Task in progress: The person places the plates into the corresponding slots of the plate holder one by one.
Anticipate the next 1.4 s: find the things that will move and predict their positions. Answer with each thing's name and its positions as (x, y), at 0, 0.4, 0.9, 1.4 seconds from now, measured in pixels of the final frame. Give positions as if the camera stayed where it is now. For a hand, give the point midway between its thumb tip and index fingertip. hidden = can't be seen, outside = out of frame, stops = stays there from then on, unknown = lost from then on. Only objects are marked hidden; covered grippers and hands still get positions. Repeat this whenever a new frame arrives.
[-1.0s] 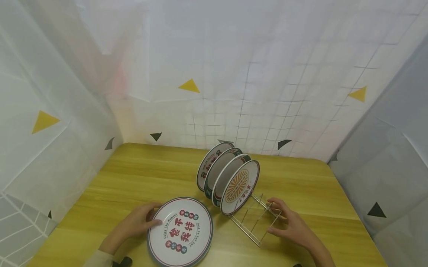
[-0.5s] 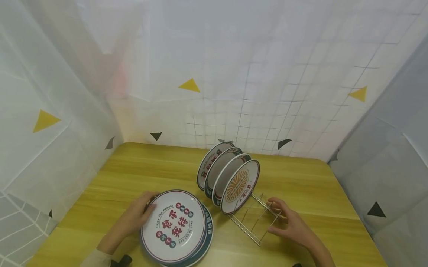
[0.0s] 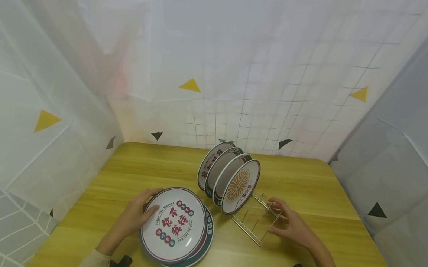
white plate with red Chinese characters: (173, 224) (169, 218) (162, 202) (197, 164)
left hand: (164, 198) (161, 193) (147, 181) (175, 150)

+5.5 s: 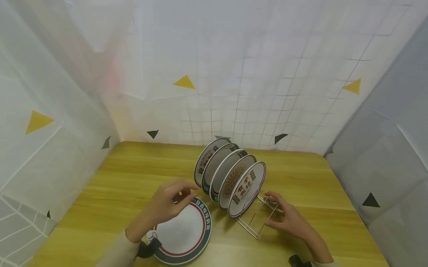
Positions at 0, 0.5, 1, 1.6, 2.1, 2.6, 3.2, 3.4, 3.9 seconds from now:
white plate with teal and red rim: (179, 229) (179, 229) (179, 229) (178, 230) (177, 231) (176, 229) (165, 221) (163, 218) (170, 187)
left hand: (201, 194) (170, 214) (165, 215) (164, 213) (163, 209) (164, 206) (151, 199) (146, 196) (146, 167)

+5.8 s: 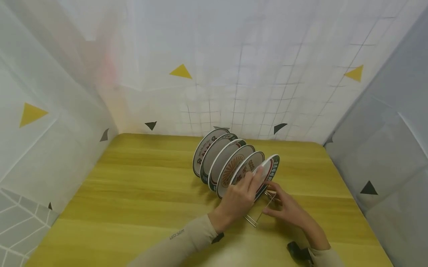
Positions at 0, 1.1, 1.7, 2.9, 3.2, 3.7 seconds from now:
white plate with red Chinese characters: (245, 171) (245, 171) (245, 171) (245, 171) (245, 171) (237, 171)
white plate with teal and red rim: (262, 177) (258, 181) (255, 185) (255, 185) (255, 185) (246, 186)
left hand: (263, 175) (261, 196) (265, 207) (263, 205) (263, 205) (249, 207)
right hand: (268, 195) (273, 189) (274, 188) (275, 187) (274, 188) (265, 195)

